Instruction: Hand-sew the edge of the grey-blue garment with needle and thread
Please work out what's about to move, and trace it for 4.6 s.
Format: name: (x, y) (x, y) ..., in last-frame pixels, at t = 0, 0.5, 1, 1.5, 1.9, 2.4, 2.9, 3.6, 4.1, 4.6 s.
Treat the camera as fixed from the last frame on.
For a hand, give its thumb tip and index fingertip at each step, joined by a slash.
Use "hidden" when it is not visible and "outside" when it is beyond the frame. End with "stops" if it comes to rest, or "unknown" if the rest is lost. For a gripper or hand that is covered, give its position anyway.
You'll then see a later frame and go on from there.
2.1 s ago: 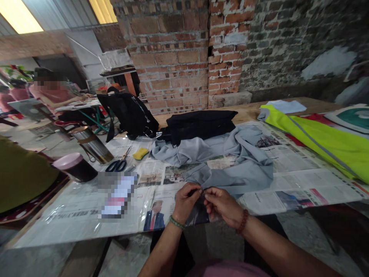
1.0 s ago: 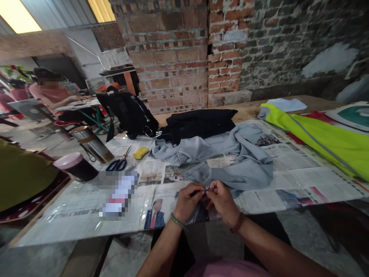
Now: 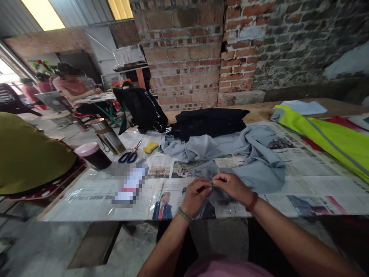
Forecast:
grey-blue garment: (254, 171) (255, 171) (261, 164) (243, 174) (264, 166) (244, 172) (242, 172) (243, 170) (244, 171) (242, 175)
sewing needle with thread: (212, 182) (218, 172) (218, 150) (239, 135) (242, 159) (249, 156) (249, 157) (248, 154) (251, 155) (246, 156)
left hand: (212, 188)/(213, 188) (210, 188)/(214, 188) (208, 185)/(212, 185) (208, 186)/(211, 185) (210, 187)/(215, 185) (202, 189)/(211, 182) (205, 198)/(211, 182) (195, 206)/(205, 204) (229, 205)/(226, 191) (222, 202)/(227, 200)
right hand: (214, 181)/(213, 184) (217, 169)/(219, 173) (221, 149)/(221, 149) (241, 135)/(242, 135) (241, 160)/(240, 160) (251, 156)/(249, 157) (250, 158)/(248, 159) (250, 156)/(248, 156) (252, 156)/(250, 157) (249, 158)/(244, 157)

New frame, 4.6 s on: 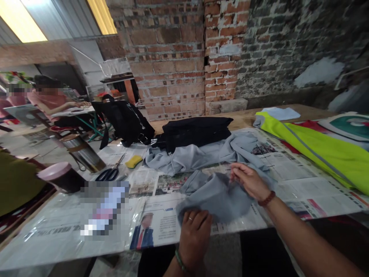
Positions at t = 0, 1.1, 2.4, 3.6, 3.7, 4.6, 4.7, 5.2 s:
grey-blue garment: (228, 189) (239, 182) (238, 183) (239, 182) (238, 182) (245, 178) (248, 176) (229, 189)
sewing needle with thread: (231, 168) (214, 213) (210, 215) (205, 210) (205, 210) (207, 175) (210, 169) (217, 161)
left hand: (209, 222)/(214, 219) (210, 226)/(215, 224) (207, 222)/(211, 221) (203, 209)/(204, 217) (203, 208)/(203, 216) (202, 208)/(202, 216) (202, 208)/(202, 217) (201, 209)/(203, 214)
right hand: (233, 171)/(229, 169) (224, 216)/(215, 217) (212, 213)/(210, 217) (209, 214)/(206, 213) (209, 212)/(207, 212) (210, 176)/(207, 176) (213, 169)/(210, 169) (220, 162)/(217, 161)

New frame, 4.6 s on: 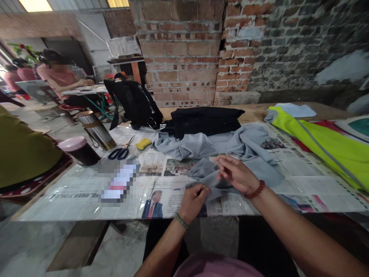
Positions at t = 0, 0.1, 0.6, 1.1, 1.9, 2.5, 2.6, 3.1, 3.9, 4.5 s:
grey-blue garment: (254, 165) (257, 164) (235, 174) (244, 171) stops
sewing needle with thread: (217, 159) (221, 153) (229, 147) (212, 216) (208, 199) (209, 198) (209, 197) (213, 191) (225, 184) (208, 183)
left hand: (208, 189)/(208, 196) (208, 189)/(207, 196) (206, 189)/(208, 194) (204, 193)/(209, 193) (204, 193)/(207, 192) (205, 194)/(205, 182) (206, 194)/(205, 181) (205, 196)/(208, 182) (206, 192)/(210, 191) (205, 192)/(210, 188)
right hand: (220, 160)/(216, 160) (224, 153)/(220, 153) (233, 147)/(228, 146) (220, 219)/(213, 220) (209, 200)/(205, 202) (210, 200)/(211, 206) (210, 199)/(211, 205) (210, 190)/(210, 194) (226, 183)/(225, 185) (210, 181)/(206, 184)

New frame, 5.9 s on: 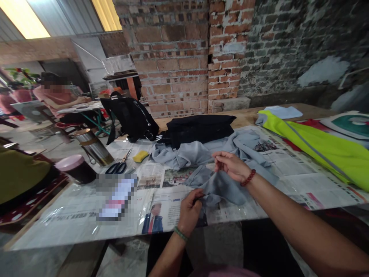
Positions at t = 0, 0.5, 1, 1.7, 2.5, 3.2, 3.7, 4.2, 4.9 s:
grey-blue garment: (249, 165) (248, 171) (250, 169) (241, 174) stops
sewing needle with thread: (213, 155) (215, 164) (231, 173) (218, 200) (215, 206) (213, 196) (211, 194) (208, 199) (208, 190)
left hand: (199, 203)/(204, 192) (211, 206)/(208, 190) (198, 201)/(208, 202) (211, 214)/(213, 213) (211, 211)/(214, 213) (213, 209)/(216, 210) (208, 204)/(212, 204) (206, 201)/(207, 205) (206, 201)/(208, 205)
right hand: (215, 158)/(214, 157) (218, 167)/(216, 166) (233, 174)/(230, 173) (224, 203)/(218, 204) (223, 205)/(220, 208) (213, 194)/(215, 197) (215, 194)/(213, 198) (212, 204)/(210, 203) (215, 192)/(210, 193)

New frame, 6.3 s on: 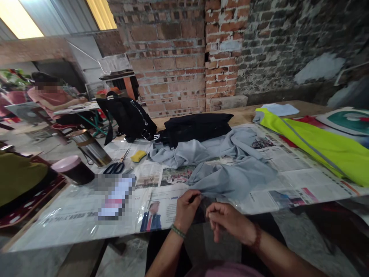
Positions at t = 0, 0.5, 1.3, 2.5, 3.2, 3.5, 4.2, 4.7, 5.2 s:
sewing needle with thread: (206, 213) (203, 199) (203, 193) (202, 192) (202, 176) (203, 161) (203, 165) (200, 185) (200, 188)
right hand: (210, 215)/(208, 218) (204, 202)/(204, 206) (207, 199)/(206, 200) (204, 190)/(203, 193) (201, 175)/(203, 177) (202, 163)/(203, 165) (207, 169)/(203, 169) (207, 186)/(202, 189) (204, 187)/(200, 191)

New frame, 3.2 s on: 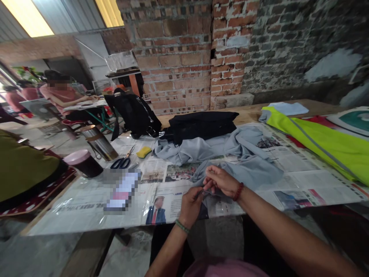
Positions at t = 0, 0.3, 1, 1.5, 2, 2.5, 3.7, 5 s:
sewing needle with thread: (206, 173) (207, 158) (207, 162) (203, 182) (203, 184) (202, 181) (214, 186) (202, 186)
left hand: (203, 193)/(206, 192) (203, 193)/(205, 190) (200, 193)/(201, 190) (201, 193)/(202, 190) (202, 192)/(203, 191) (203, 194)/(206, 193) (200, 190)/(201, 190) (199, 191)/(199, 184)
right hand: (204, 172)/(206, 174) (206, 160)/(206, 162) (210, 166)/(206, 166) (210, 183)/(205, 186) (207, 184)/(203, 188) (202, 181)/(203, 182) (219, 193)/(214, 193) (205, 191)/(202, 191)

